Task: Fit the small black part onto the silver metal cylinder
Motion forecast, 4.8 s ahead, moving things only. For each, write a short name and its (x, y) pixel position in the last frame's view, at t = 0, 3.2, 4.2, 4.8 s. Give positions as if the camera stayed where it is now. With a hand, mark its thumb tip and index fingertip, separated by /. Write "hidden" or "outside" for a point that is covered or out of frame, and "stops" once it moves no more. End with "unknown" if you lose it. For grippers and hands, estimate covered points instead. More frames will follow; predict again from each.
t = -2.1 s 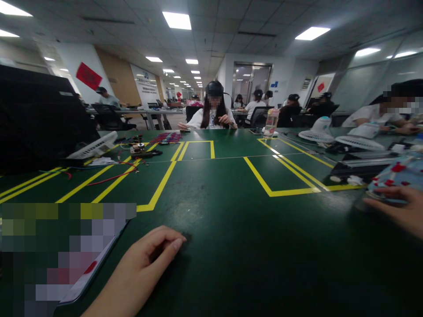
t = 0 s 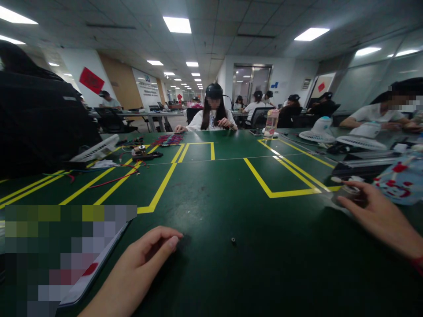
silver metal cylinder: (346, 196) (349, 191) (233, 228) (241, 228)
small black ring-shaped part: (233, 240) hidden (233, 221) (229, 231)
left hand: (179, 237)/(184, 239) (182, 239)/(186, 228) (220, 252)/(228, 231) (220, 217)/(224, 219)
right hand: (339, 196)/(344, 183) (352, 195)/(360, 189) (236, 243)/(229, 219) (239, 242)/(231, 215)

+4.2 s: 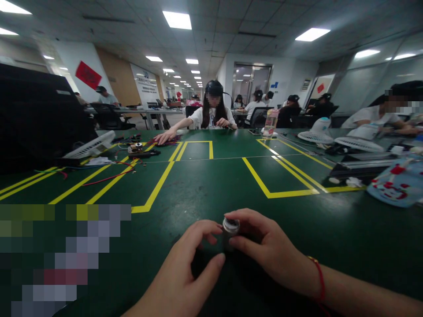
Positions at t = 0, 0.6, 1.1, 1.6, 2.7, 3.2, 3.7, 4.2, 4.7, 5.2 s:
silver metal cylinder: (230, 232) (239, 231) (254, 226) hidden (361, 200) (361, 200) (364, 202) (235, 231) (233, 233) (237, 232)
small black ring-shaped part: (231, 222) (227, 232) (224, 240) (224, 240) hidden hidden hidden (235, 224) (233, 224) (227, 232)
left hand: (217, 254)/(225, 232) (217, 219)/(222, 221) (208, 225)/(214, 221) (181, 231)/(184, 223) (181, 236)/(185, 227) (181, 237)/(185, 229) (182, 237)/(187, 229) (184, 239)/(189, 231) (232, 224)/(240, 226) (225, 245)/(229, 240)
right hand: (233, 245)/(227, 220) (237, 244)/(229, 216) (252, 232)/(246, 206) unknown

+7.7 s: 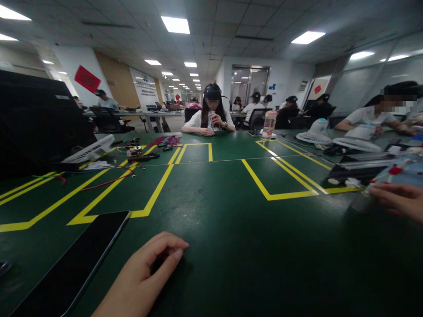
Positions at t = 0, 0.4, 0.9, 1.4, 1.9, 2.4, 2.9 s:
silver metal cylinder: (361, 201) (352, 193) (232, 239) (234, 237) (247, 230) (364, 202) (364, 202)
small black ring-shaped part: hidden hidden (233, 231) (235, 230) (227, 248) (227, 249) (240, 226)
left hand: (181, 249)/(188, 250) (183, 250)/(190, 252) (184, 248)/(193, 250) (230, 224)/(236, 229) (221, 245)/(227, 241) (183, 246)/(189, 241) (181, 246)/(190, 241)
right hand: (371, 190)/(377, 192) (349, 198)/(355, 188) (238, 254)/(228, 226) (237, 254)/(232, 221) (251, 239)/(247, 214) (350, 201)/(365, 188) (248, 228)/(244, 225)

